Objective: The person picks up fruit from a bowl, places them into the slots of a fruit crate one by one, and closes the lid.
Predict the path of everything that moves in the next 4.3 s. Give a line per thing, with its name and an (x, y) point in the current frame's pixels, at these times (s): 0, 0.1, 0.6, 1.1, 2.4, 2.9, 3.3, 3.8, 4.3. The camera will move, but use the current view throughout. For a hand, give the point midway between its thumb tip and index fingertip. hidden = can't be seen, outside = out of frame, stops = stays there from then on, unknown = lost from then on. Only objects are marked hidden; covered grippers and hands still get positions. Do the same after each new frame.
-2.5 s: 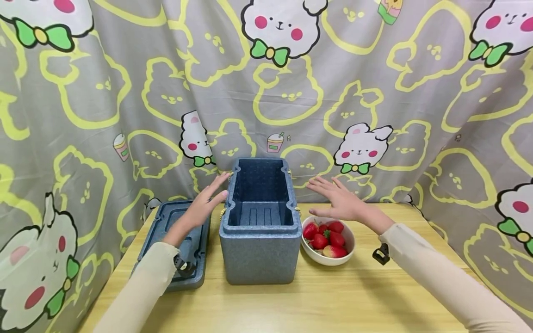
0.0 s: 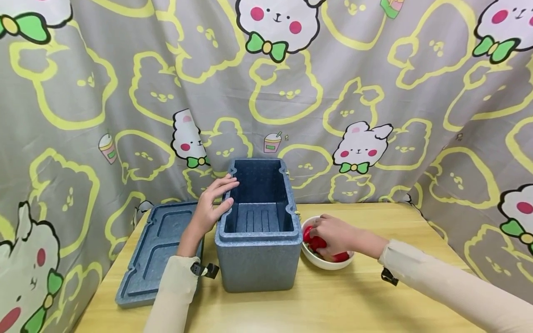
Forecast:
dark red cherry with stem: (317, 243) (317, 243) (318, 234) (317, 213) (273, 192) (267, 199) (256, 203) stops
right hand: (316, 247) (316, 246) (315, 237) (317, 217) (270, 195) (264, 202) (265, 197) (279, 192) (313, 202)

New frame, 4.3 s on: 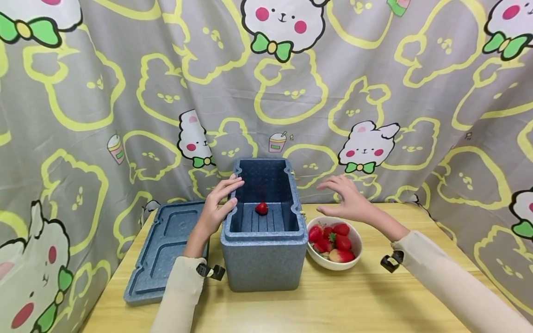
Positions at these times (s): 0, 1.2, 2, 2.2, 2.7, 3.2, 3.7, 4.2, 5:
plump red strawberry: (342, 242) (342, 242) (339, 237) (339, 232) (329, 217) (324, 199) (317, 183) (304, 174) (269, 184)
right hand: (318, 202) (343, 244) (340, 241) (338, 237) (330, 220) (326, 202) (318, 185) (304, 176) (268, 187)

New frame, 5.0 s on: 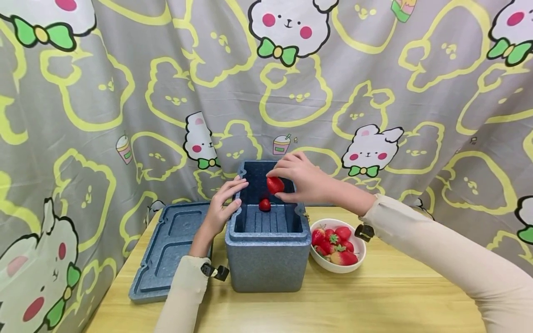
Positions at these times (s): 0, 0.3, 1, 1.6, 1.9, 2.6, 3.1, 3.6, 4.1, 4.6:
plump red strawberry: (275, 184) (269, 189) (264, 228) stops
strawberry with green leaves: (334, 240) (334, 240) (334, 240) (334, 240) (334, 240) (334, 240) (334, 240) (335, 239) (333, 237) (330, 230)
right hand: (272, 188) (266, 194) (261, 189) (292, 184) (311, 194) (325, 226) (328, 239) (335, 244) (332, 242) (327, 235)

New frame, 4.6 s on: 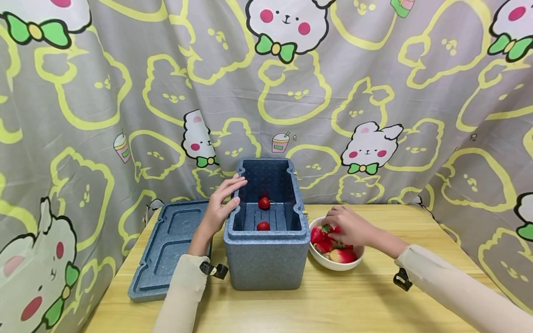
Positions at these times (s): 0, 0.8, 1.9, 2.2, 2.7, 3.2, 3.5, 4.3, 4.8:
strawberry with green leaves: (329, 228) (323, 200) (285, 182) (275, 185) (266, 199) hidden hidden hidden hidden
right hand: (326, 233) (323, 204) (284, 186) (272, 190) (265, 191) (271, 187) (287, 185) (315, 209) (319, 229)

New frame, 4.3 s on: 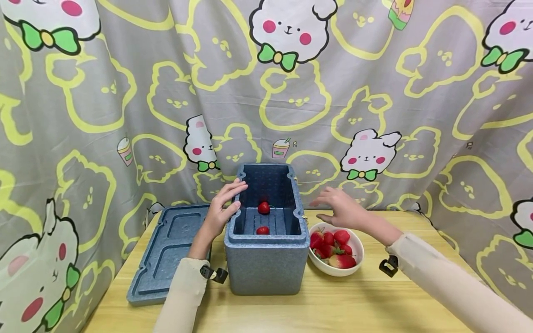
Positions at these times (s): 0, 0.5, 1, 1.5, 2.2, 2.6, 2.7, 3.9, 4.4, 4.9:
elongated red strawberry: (316, 240) (316, 240) (316, 240) (317, 240) (317, 239) (317, 235) (318, 233) (324, 221) (324, 202) (321, 183)
right hand: (315, 213) (319, 233) (318, 239) (318, 240) (318, 241) (320, 237) (320, 236) (327, 223) (329, 205) (326, 186)

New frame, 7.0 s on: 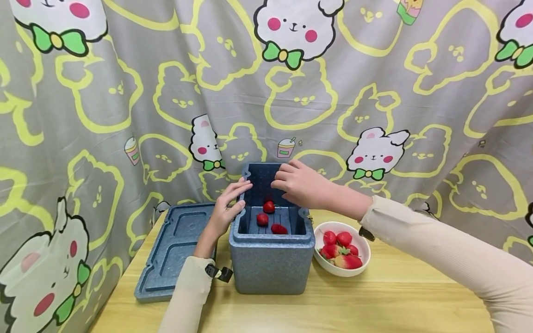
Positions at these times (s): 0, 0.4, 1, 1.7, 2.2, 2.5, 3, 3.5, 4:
right hand: (277, 193) (280, 193) (299, 195) (334, 217) (343, 235) (344, 238) stops

